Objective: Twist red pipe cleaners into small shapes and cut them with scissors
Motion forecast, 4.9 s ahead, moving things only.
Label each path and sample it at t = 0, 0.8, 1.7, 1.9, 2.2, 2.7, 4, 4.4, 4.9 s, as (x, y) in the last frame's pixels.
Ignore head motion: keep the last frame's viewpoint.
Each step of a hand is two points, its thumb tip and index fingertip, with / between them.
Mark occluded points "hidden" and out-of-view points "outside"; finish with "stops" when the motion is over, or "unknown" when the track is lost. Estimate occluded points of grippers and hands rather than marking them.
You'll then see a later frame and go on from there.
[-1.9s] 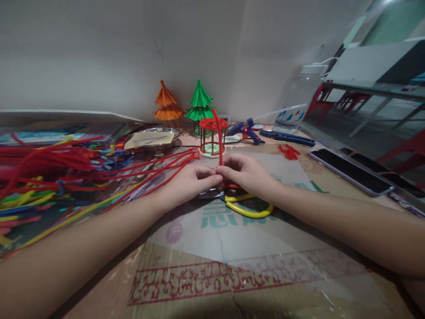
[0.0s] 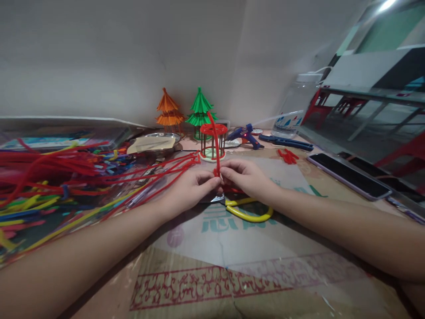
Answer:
long red pipe cleaner: (217, 144) (225, 145) stops
left hand: (223, 180)/(223, 192) (219, 178)/(222, 191) (224, 188)/(224, 191) (225, 189)/(226, 190) (219, 177)/(224, 192) (224, 183)/(225, 190) (219, 181)/(224, 191) (223, 184)/(225, 191) (223, 182)/(223, 192)

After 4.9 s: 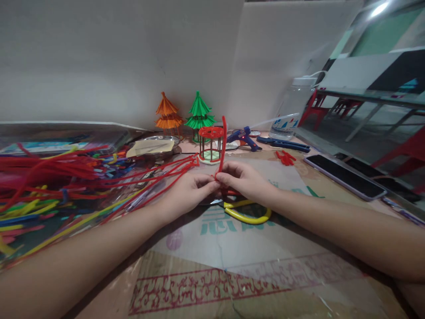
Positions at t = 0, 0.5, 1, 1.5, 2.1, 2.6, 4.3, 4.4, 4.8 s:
long red pipe cleaner: (224, 147) (217, 119) (212, 82) (225, 128) (231, 134) (224, 140) (226, 165) stops
scissors with yellow and red handles: (235, 206) (230, 204) (250, 177) (250, 183) (251, 185) (250, 185) (223, 202) stops
short red pipe cleaner piece: (216, 175) (204, 155) (193, 141) (203, 162) (207, 170) (207, 171) (200, 173) stops
left hand: (222, 184)/(222, 194) (211, 162)/(211, 176) (199, 154)/(197, 172) (206, 170)/(202, 183) (202, 181)/(209, 188) (207, 182)/(210, 192) (199, 175)/(200, 174) stops
right hand: (215, 175)/(217, 179) (245, 203)/(219, 196) (233, 188)/(225, 168) (233, 198)/(223, 179) (236, 200)/(225, 183) (232, 202)/(224, 184) unknown

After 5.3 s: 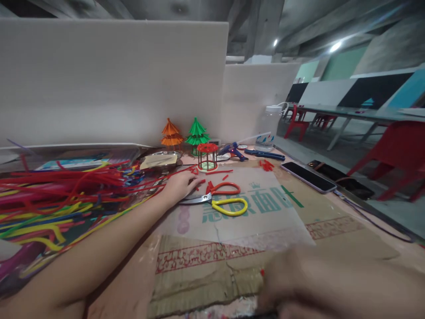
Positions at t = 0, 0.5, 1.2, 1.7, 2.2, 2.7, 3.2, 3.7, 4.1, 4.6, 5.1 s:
long red pipe cleaner: (219, 172) (213, 172) (218, 159) (214, 167) (220, 165) (220, 165) (219, 162) (216, 163) (216, 163) (215, 164) (213, 165)
short red pipe cleaner piece: (203, 181) (205, 179) (208, 176) hidden hidden hidden (211, 177) (211, 179) stops
left hand: (202, 180)/(200, 183) (204, 184)/(203, 185) (209, 178)/(210, 180) (203, 181)/(204, 178) (206, 180)/(204, 181) (207, 178)/(211, 176) (212, 180)/(212, 184) (213, 182)/(213, 186) (213, 182)/(214, 188) (214, 184)/(214, 188) (215, 187)/(215, 192)

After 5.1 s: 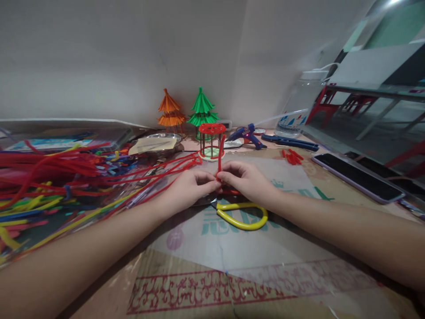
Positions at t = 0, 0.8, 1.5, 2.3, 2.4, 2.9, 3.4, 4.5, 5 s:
long red pipe cleaner: (220, 153) (223, 153) (223, 154) (222, 156) (223, 155) (219, 155) (203, 140) (220, 151) (219, 152)
scissors with yellow and red handles: (225, 205) (225, 205) (225, 205) (225, 205) (225, 205) (225, 206) (248, 185) (258, 181) (257, 182)
left hand: (221, 184)/(222, 190) (222, 184)/(221, 193) (220, 182)/(221, 191) (223, 184)/(225, 187) (222, 183)/(224, 188) (222, 180)/(221, 186) (210, 164)/(208, 168) (218, 180)/(219, 182) (218, 180)/(220, 184)
right hand: (216, 175)/(218, 179) (215, 174)/(221, 177) (217, 174)/(221, 179) (216, 176)/(219, 179) (216, 175)/(219, 177) (241, 212)/(221, 194) (246, 194)/(226, 175) (246, 195)/(239, 183) (246, 194)/(239, 183)

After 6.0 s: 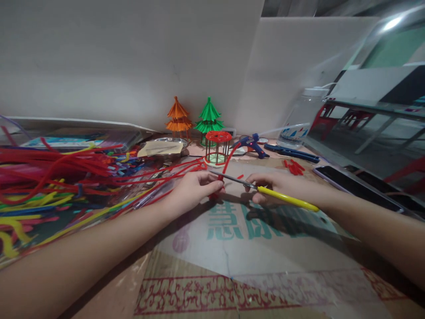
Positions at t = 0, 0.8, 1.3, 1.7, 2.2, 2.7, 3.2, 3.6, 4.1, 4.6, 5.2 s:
long red pipe cleaner: (228, 161) (231, 183) (230, 183) (233, 178) (233, 186) (233, 187) (232, 184) (232, 186) (233, 183) (243, 178) (226, 167)
scissors with yellow and red handles: (262, 190) (244, 212) stops
short red pipe cleaner piece: hidden (205, 165) (208, 166) (221, 176) (223, 187) (223, 185) (222, 184) (222, 185) (221, 183) (229, 183) (222, 179)
left hand: (224, 184)/(223, 188) (206, 168)/(207, 162) (211, 169)/(212, 163) (223, 180)/(222, 182) (225, 188)/(228, 194) (222, 185)/(223, 189) (220, 183)/(224, 186) (221, 184)/(225, 187) (220, 183)/(225, 185) (230, 184)/(232, 185) (227, 185)/(224, 190)
right hand: (249, 201)/(246, 194) (248, 220)/(237, 206) (236, 189)/(235, 188) (243, 182)/(241, 182) (241, 187)/(234, 183) (242, 188)/(239, 188) (241, 188)/(237, 185) (239, 190)/(239, 186) (244, 182)/(242, 182) (233, 185)/(227, 180) (222, 177)/(224, 180)

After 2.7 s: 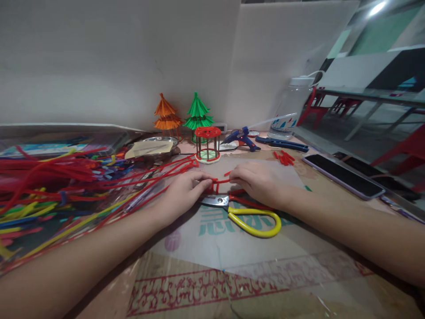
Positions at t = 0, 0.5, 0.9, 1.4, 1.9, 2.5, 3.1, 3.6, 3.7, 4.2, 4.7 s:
long red pipe cleaner: (223, 182) (222, 179) (223, 180) (223, 177) (231, 172) (214, 162) (217, 166) stops
left hand: (212, 180)/(214, 184) (211, 179)/(215, 182) (211, 179)/(216, 183) (211, 179)/(215, 180) (219, 179)/(222, 180) (217, 180)/(215, 186) (216, 177)/(214, 187) (218, 181)/(219, 186) stops
right hand: (233, 182)/(230, 182) (232, 182)/(228, 180) (230, 185)/(231, 181) (234, 176)/(233, 177) (222, 180)/(217, 175) (211, 173)/(214, 175) (213, 172)/(215, 171) (213, 174)/(218, 175) stops

